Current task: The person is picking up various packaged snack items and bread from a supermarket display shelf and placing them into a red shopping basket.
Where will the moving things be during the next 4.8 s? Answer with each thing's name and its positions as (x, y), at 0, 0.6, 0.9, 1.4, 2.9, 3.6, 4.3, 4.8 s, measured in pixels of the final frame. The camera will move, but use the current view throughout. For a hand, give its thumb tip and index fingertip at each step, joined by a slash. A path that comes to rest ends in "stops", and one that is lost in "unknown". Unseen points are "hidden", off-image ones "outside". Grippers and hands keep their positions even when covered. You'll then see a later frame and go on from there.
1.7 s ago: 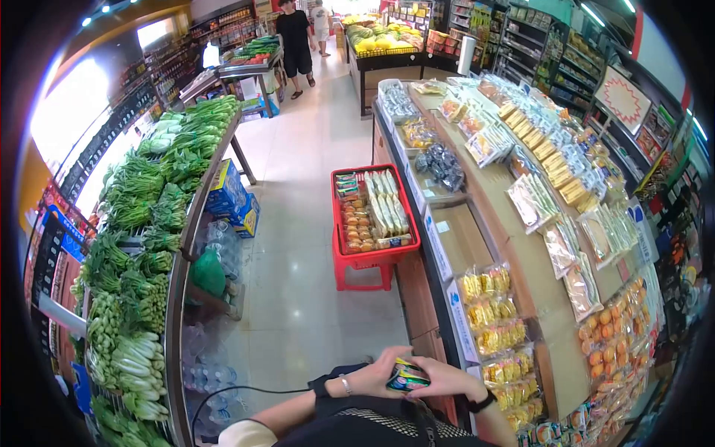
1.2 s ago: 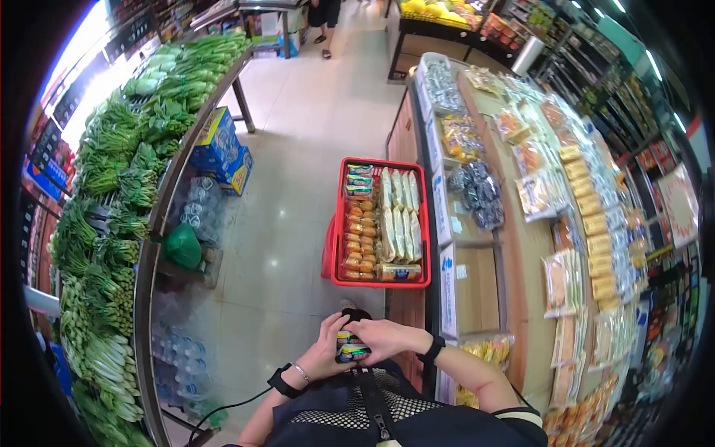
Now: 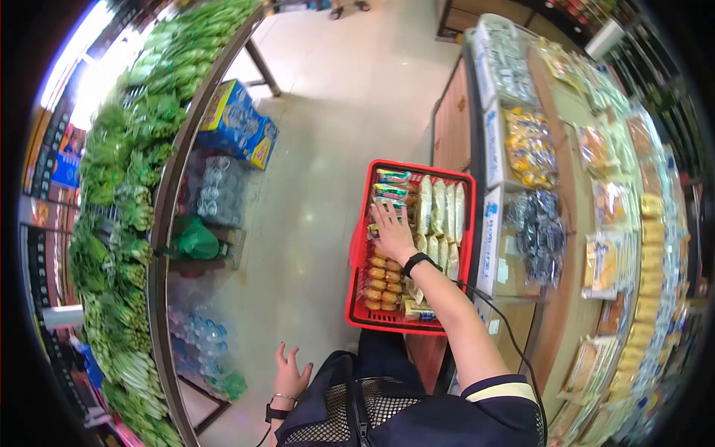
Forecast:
bunch of green and white snack cake packets: hidden hidden hidden outside outside outside outside (386, 381)
left hand: (310, 364)/(295, 347) (364, 376)/(372, 358) outside outside outside outside outside (367, 422)/(358, 413)
right hand: (374, 234)/(374, 202) outside outside outside outside outside outside (394, 397)/(382, 378)

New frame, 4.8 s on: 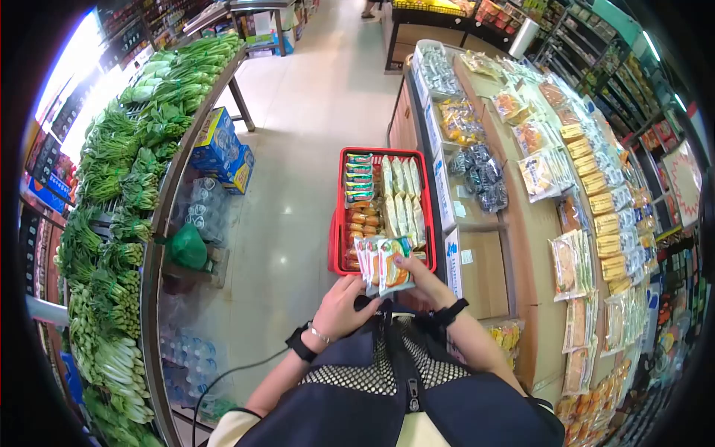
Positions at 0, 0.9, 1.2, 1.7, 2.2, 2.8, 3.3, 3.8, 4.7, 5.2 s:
bunch of green and white snack cake packets: (383, 265) (358, 219) (357, 217) (357, 217) (365, 206) stops
left hand: (375, 297)/(364, 285) (380, 235)/(373, 242) (377, 235)/(368, 232) (374, 234)/(366, 232) (387, 220)/(386, 220) (486, 325)/(484, 326) outside outside outside outside
right hand: (394, 253)/(379, 250) (364, 222)/(353, 202) (362, 220)/(354, 200) (353, 216)/(346, 187) (427, 180)/(442, 158) outside outside outside outside outside

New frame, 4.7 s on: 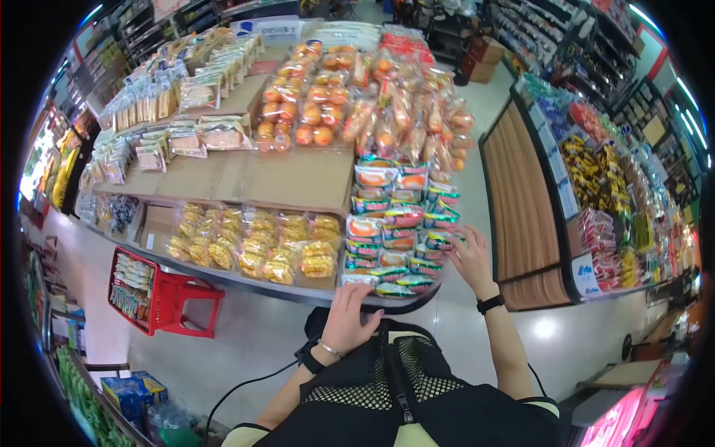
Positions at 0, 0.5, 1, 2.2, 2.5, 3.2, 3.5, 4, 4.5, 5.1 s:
bunch of green and white snack cake packets: (397, 287) (414, 304) (374, 323) (385, 336) (374, 333) (323, 391) (240, 405) (174, 376) (142, 333) (154, 331)
left hand: (377, 308)/(373, 286) (420, 323)/(420, 297) (393, 343)/(366, 313) (392, 346)/(373, 322) (381, 343)/(359, 321) (320, 410)/(281, 382) (225, 424)/(206, 399) (155, 385)/(150, 373) (132, 335)/(120, 328) (143, 332)/(132, 324)
right hand: (450, 250)/(450, 237) (439, 276)/(438, 253) (464, 235)/(465, 217) (446, 225)/(453, 205) (458, 239)/(459, 218) (335, 411)/(278, 375) (235, 422)/(210, 397) (156, 381)/(151, 371) (133, 331)/(119, 325) (146, 326)/(132, 323)

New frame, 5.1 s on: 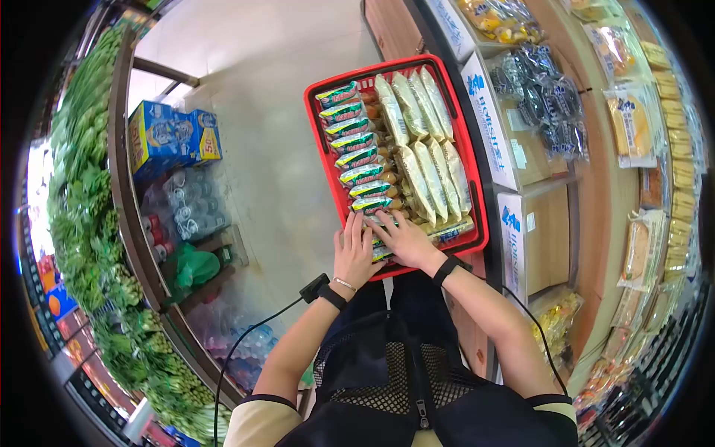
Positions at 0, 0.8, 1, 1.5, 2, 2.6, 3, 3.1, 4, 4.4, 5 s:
bunch of green and white snack cake packets: (378, 237) (372, 197) (379, 202) (381, 226) stops
cream-colored flat bread packet: (638, 253) (638, 253) (638, 253) (638, 253) (638, 253) (638, 253) (638, 253) (638, 253) (638, 253) (638, 253) (635, 234)
left hand: (383, 260)/(371, 223) (385, 246)/(385, 193) (387, 244)/(390, 205) (451, 367)/(474, 358) (470, 431)/(479, 423) (463, 424)/(472, 417) (445, 415)/(454, 407) (453, 420)/(463, 413) (326, 276)/(319, 257) (355, 296)/(348, 282) (342, 227)/(342, 209)
right hand: (392, 249)/(369, 215) (378, 219)/(408, 194) (406, 240)/(436, 211) (458, 414)/(464, 409) (433, 420)/(434, 413) (439, 408)/(441, 404) (446, 417)/(450, 412) (443, 409)/(446, 403) (652, 251)/(667, 245) (644, 242)/(658, 232) (633, 248)/(654, 239)

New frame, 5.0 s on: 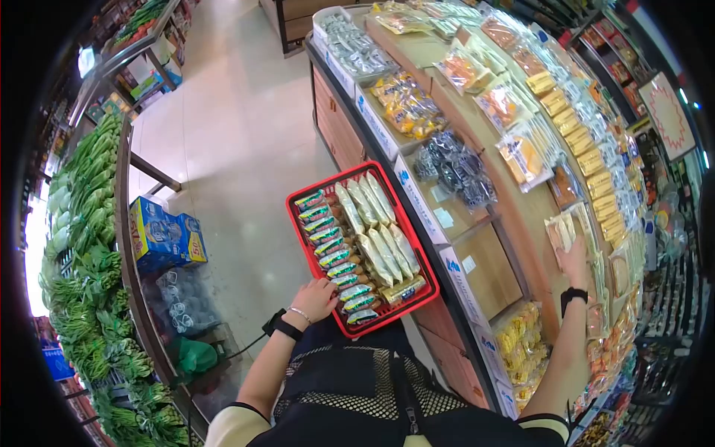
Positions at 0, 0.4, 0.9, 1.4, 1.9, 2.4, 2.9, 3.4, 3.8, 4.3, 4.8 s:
cream-colored flat bread packet: (561, 237) (564, 232) (569, 237) (508, 256) (337, 200) (333, 191) (338, 190) (337, 194) (342, 193) (345, 199) (358, 183)
left hand: (334, 296)/(332, 284) (343, 239)/(344, 225) (353, 229)/(354, 212) (332, 228)/(332, 217) (310, 268)/(309, 250) (255, 340)/(250, 330) (331, 276)/(315, 253) (327, 277)/(322, 264) (334, 193)/(335, 177) (339, 198)/(338, 191) (354, 199)/(351, 173)
right hand: (560, 246)/(577, 230) (565, 239)/(578, 224) (575, 243)/(581, 235) (506, 257)/(515, 244) (338, 206)/(340, 188) (331, 196)/(334, 181) (332, 194)/(333, 176) (321, 202)/(331, 186) (361, 199)/(362, 195) (366, 196)/(368, 196) (365, 199)/(366, 182)

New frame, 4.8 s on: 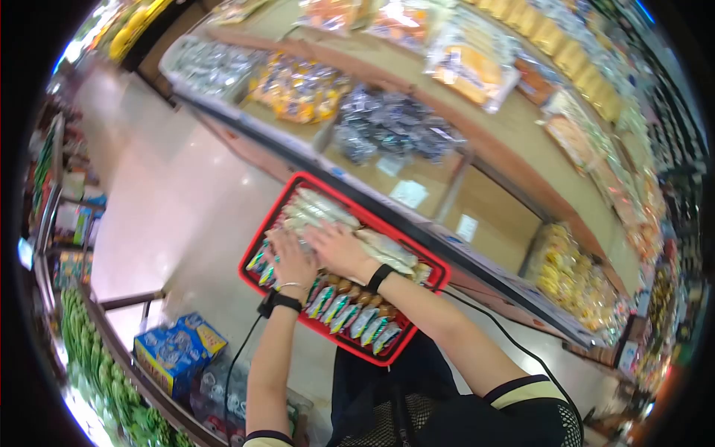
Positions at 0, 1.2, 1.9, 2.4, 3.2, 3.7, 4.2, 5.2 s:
cream-colored flat bread packet: (302, 232) (304, 251) stops
cream-colored flat bread packet: (572, 136) (575, 208) (371, 289) (346, 286) (353, 281) stops
small dark snack in clear wrapper: hidden hidden hidden hidden hidden (468, 178) (461, 188) (427, 332)
left hand: (309, 251)/(288, 227) (371, 370)/(366, 361) (364, 327)/(361, 312) (352, 328)/(349, 311) (325, 305)/(320, 281) (305, 420)/(296, 416) outside (433, 444)/(426, 445)
right hand: (319, 251)/(307, 232) (615, 243)/(617, 239) (386, 309)/(392, 311) (357, 312)/(354, 306) (551, 299)/(557, 285) (531, 190)/(531, 178) (470, 167)/(472, 166) (410, 324)/(408, 319)

